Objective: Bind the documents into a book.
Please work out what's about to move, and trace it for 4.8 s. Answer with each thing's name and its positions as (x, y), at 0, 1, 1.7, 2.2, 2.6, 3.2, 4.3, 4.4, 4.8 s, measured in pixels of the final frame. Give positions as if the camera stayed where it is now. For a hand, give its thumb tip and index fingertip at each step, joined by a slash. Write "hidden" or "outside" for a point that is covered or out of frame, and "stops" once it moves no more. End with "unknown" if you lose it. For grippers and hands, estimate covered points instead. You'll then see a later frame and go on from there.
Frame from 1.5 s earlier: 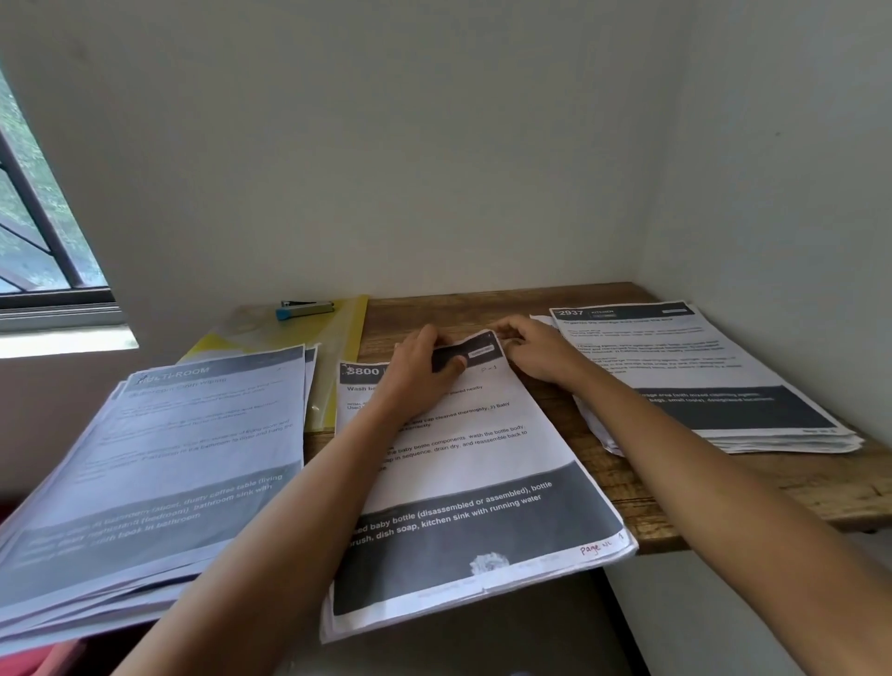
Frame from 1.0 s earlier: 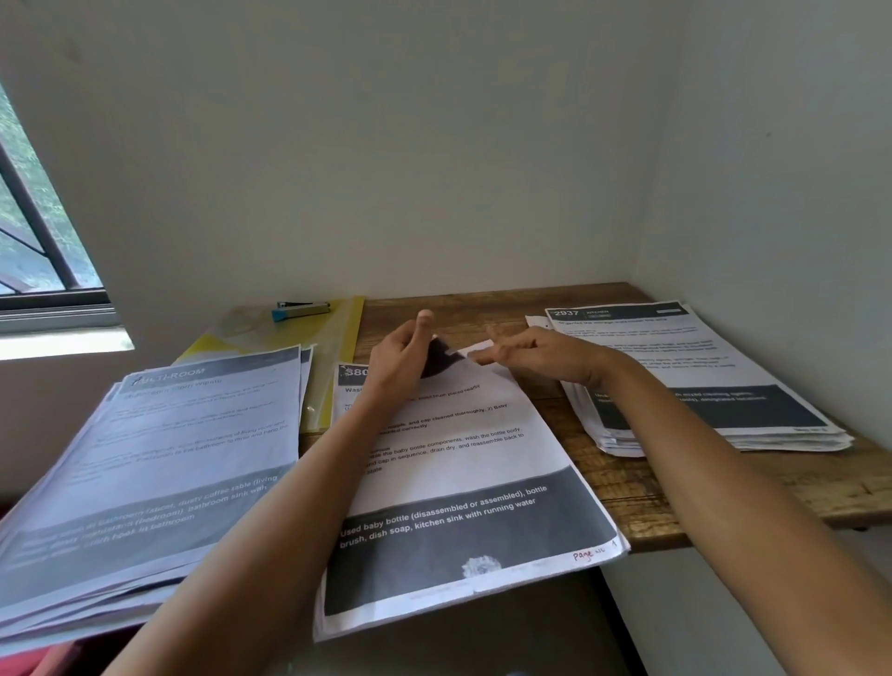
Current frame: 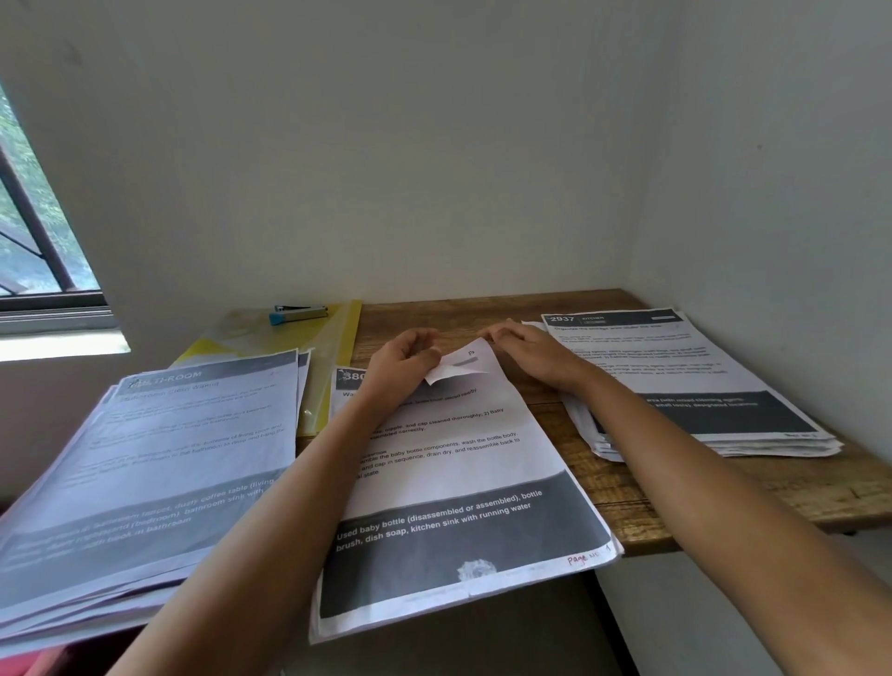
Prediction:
right hand: (493, 329)/(474, 337) (496, 332)/(487, 333) (492, 329)/(477, 328) (493, 364)/(473, 328) (494, 360)/(473, 337) (495, 314)/(475, 345) (496, 311)/(475, 331) (498, 322)/(491, 326) (494, 320)/(484, 330)

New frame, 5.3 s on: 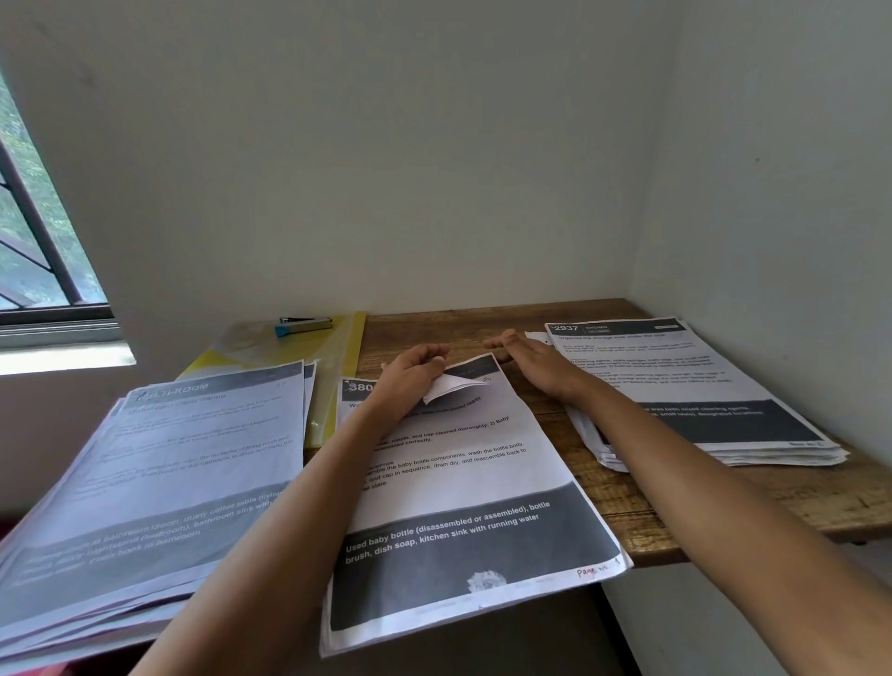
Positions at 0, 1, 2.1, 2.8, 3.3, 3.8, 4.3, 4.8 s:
left hand: (443, 362)/(456, 355) (444, 357)/(457, 343) (442, 358)/(461, 347) (444, 356)/(459, 343) (413, 321)/(452, 341) (435, 370)/(454, 350) (436, 370)/(453, 349) (439, 352)/(456, 345)
right hand: (504, 329)/(480, 345) (487, 366)/(485, 350) (494, 347)/(472, 338) (496, 340)/(479, 354) (483, 335)/(454, 375) (498, 332)/(494, 334) (495, 329)/(481, 352) (489, 323)/(465, 350)

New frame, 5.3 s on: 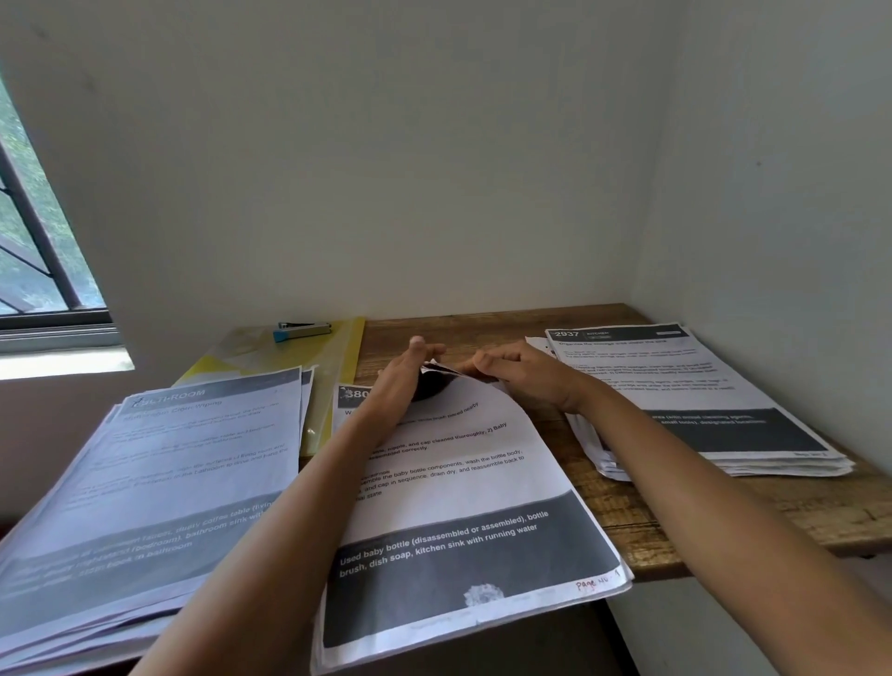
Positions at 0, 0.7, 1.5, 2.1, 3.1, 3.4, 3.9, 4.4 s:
left hand: (424, 333)/(457, 347) (426, 380)/(452, 356) (425, 382)/(450, 354) (422, 382)/(451, 354) (422, 361)/(444, 349) (430, 340)/(438, 347) (439, 344)/(450, 353) (432, 337)/(451, 355)
right hand: (471, 360)/(449, 372) (493, 345)/(482, 367) (489, 383)/(482, 366) (486, 358)/(480, 368) (466, 394)/(451, 373) (472, 375)/(458, 355) (484, 351)/(471, 340) (474, 382)/(469, 349)

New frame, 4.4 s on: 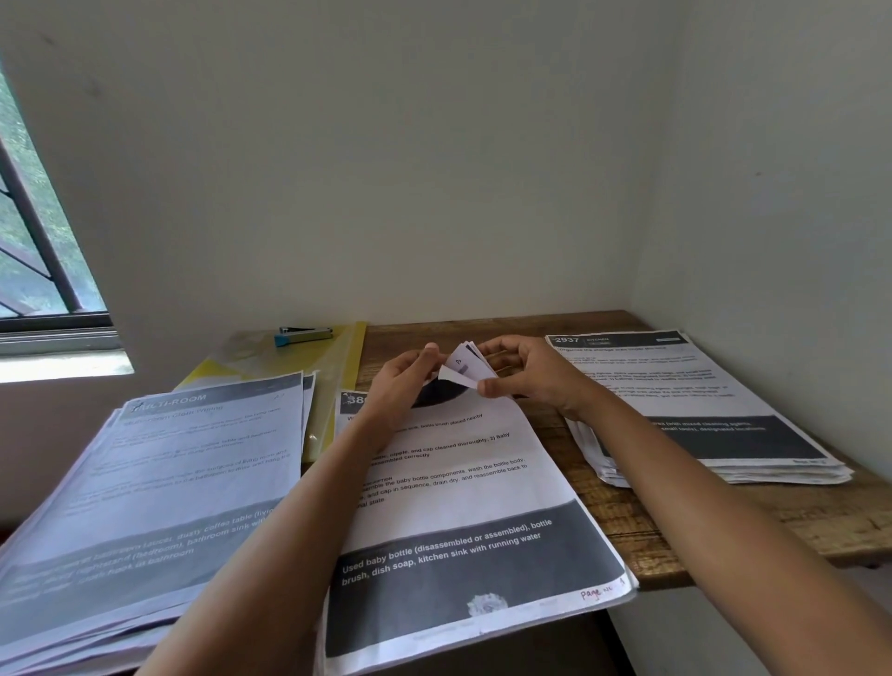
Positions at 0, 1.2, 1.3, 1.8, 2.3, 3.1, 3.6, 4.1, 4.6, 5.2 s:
left hand: (434, 344)/(453, 361) (445, 366)/(451, 363) (443, 369)/(452, 362) (442, 373)/(450, 364) (440, 359)/(449, 365) (437, 383)/(456, 367) (439, 381)/(462, 359) (438, 363)/(446, 373) (437, 377)/(454, 357) (430, 351)/(446, 361)
right hand: (476, 388)/(472, 356) (480, 358)/(472, 360) (481, 358)/(471, 360) (477, 365)/(471, 360) (478, 369)/(471, 363) (490, 366)/(477, 363) (484, 362)/(476, 362) (483, 363)/(476, 363) (490, 361)/(477, 362) (476, 389)/(465, 372)

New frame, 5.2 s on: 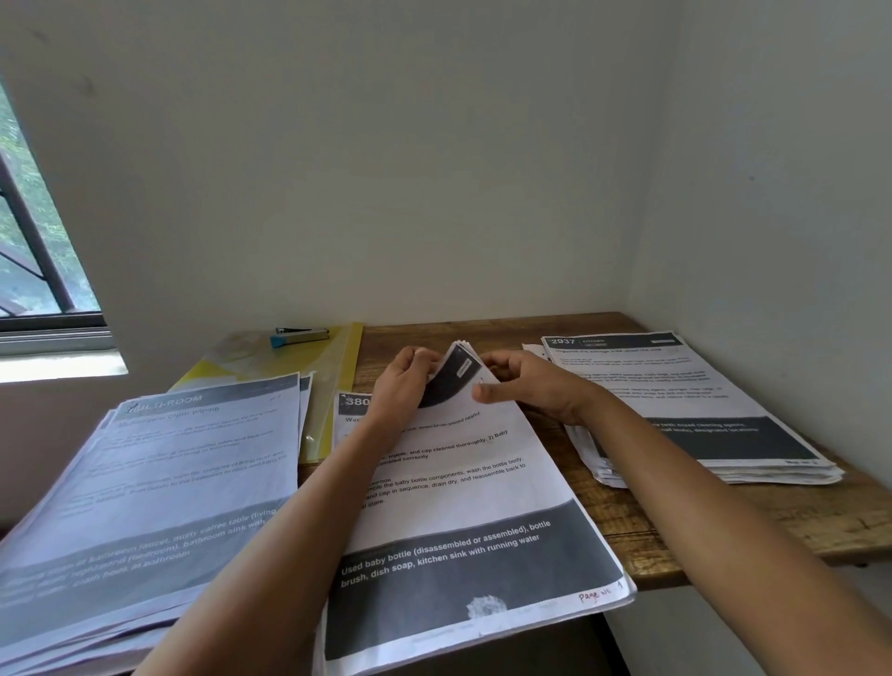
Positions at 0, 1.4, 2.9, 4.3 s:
stack of printed pages headed 3800 Kitchen: (452, 489) (444, 315) (442, 348) (453, 450)
left hand: (427, 352)/(443, 362) (379, 281)/(384, 294) (316, 180)/(334, 144) (340, 317)/(366, 311)
right hand: (473, 390)/(462, 373) (521, 276)/(509, 269) (508, 167)/(496, 167) (510, 306)/(495, 333)

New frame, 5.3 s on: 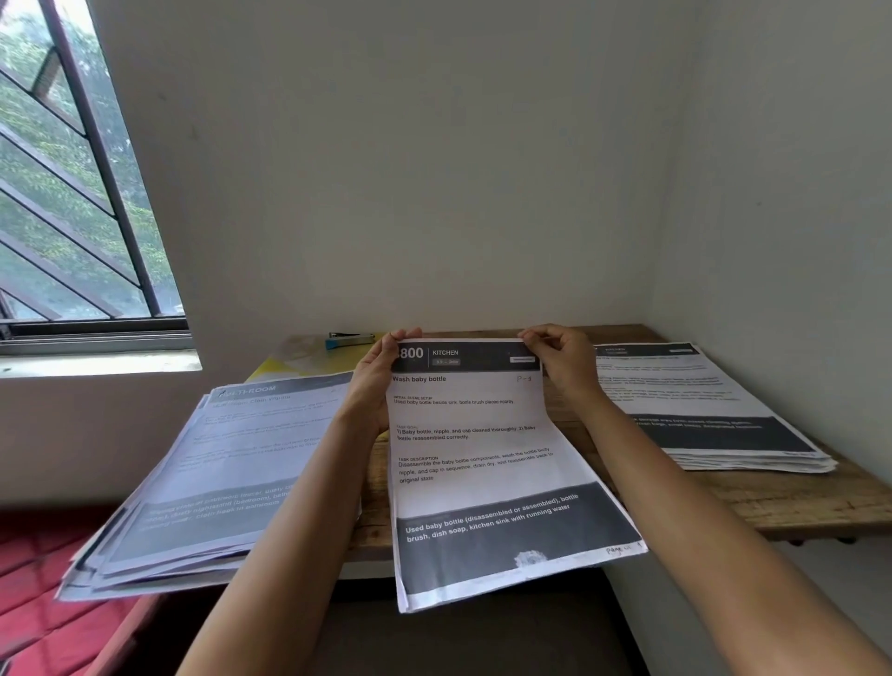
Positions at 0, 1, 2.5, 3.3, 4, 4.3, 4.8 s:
stack of printed pages headed 3800 Kitchen: (482, 446) (478, 413) (477, 358) (451, 349) (452, 316) (467, 306) (465, 322)
left hand: (395, 333)/(407, 336) (388, 332)/(400, 337) (401, 373)/(415, 388) (378, 369)/(391, 377) (379, 348)/(392, 359) (394, 331)/(397, 348) (406, 369)/(408, 354)
right hand: (525, 333)/(518, 335) (520, 374)/(510, 375) (536, 379)/(528, 380) (543, 428)/(518, 395) (531, 368)/(515, 365) (535, 390)/(526, 360) (544, 412)/(530, 375)

